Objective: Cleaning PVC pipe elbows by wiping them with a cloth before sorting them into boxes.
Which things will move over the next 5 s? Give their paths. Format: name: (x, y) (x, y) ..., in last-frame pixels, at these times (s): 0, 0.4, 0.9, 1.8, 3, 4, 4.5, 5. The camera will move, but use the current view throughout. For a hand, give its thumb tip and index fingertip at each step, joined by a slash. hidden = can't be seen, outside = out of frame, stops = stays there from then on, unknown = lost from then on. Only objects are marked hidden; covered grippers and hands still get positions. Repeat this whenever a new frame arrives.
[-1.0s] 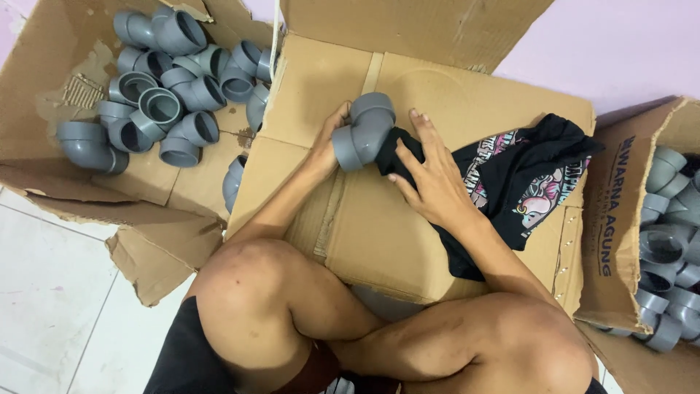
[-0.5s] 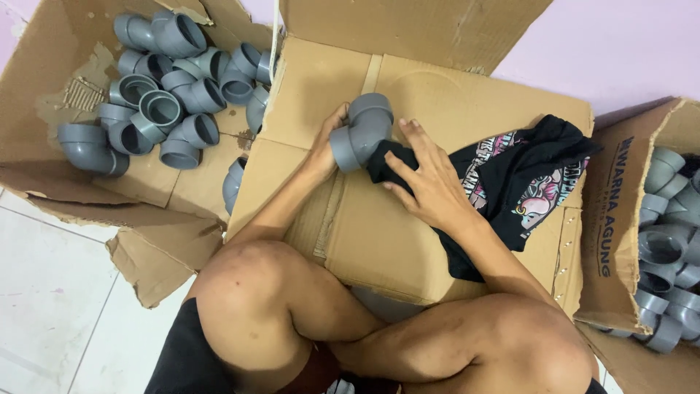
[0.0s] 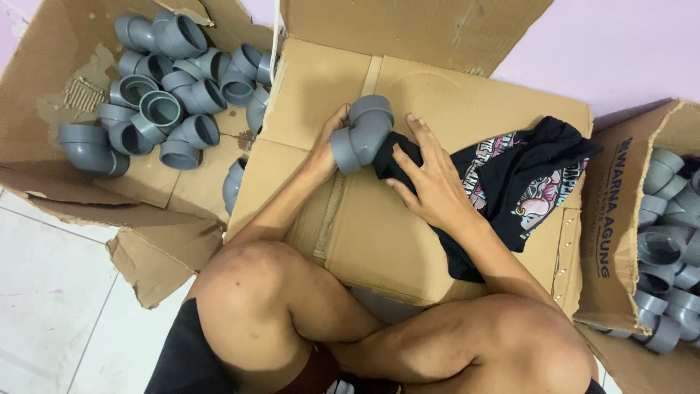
gray PVC pipe elbow: (364, 134) (367, 137) (370, 145) (366, 140) (379, 158) (374, 140) (376, 144) (378, 153)
left hand: (365, 132)/(361, 125) (363, 139)/(364, 130) (371, 145)/(367, 134) (364, 140)/(362, 131) (373, 154)/(372, 146) (367, 136)/(373, 122) (369, 137)/(379, 124) (361, 140)/(387, 129)
right hand: (387, 178)/(390, 150) (391, 176)/(393, 143) (397, 177)/(390, 143) (399, 175)/(399, 140) (409, 177)/(392, 153) (407, 177)/(392, 154) (410, 176)/(393, 149) (418, 172)/(398, 158)

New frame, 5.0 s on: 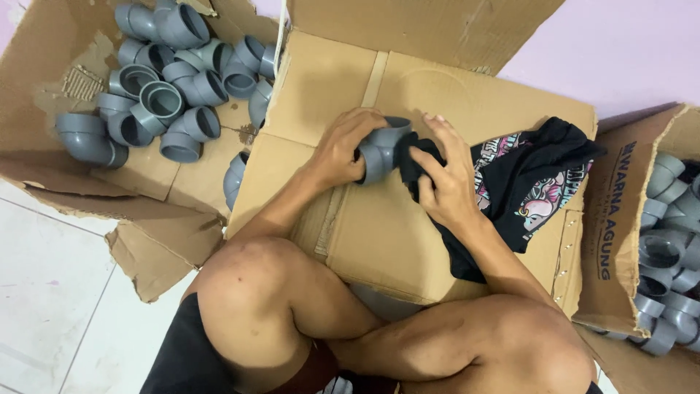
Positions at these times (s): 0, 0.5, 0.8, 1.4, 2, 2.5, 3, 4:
gray PVC pipe elbow: (382, 149) (380, 152) (377, 151) (377, 142) (378, 133) (370, 130) (372, 140) (381, 137)
black printed cloth: (513, 186) (510, 184) (511, 185) (512, 185) (501, 199) (482, 213) (482, 227) (487, 226)
left hand: (365, 135)/(392, 124) (376, 147)/(393, 129) (381, 146)/(384, 127) (374, 145)/(382, 114) (348, 134)/(372, 112) (342, 134)/(363, 109) (357, 145)/(368, 122) (355, 137)/(383, 113)
right hand: (422, 169)/(402, 155) (409, 177)/(395, 143) (412, 174)/(403, 138) (407, 175)/(404, 136) (399, 166)/(407, 123) (388, 172)/(395, 131) (385, 183)/(376, 150) (406, 174)/(390, 143)

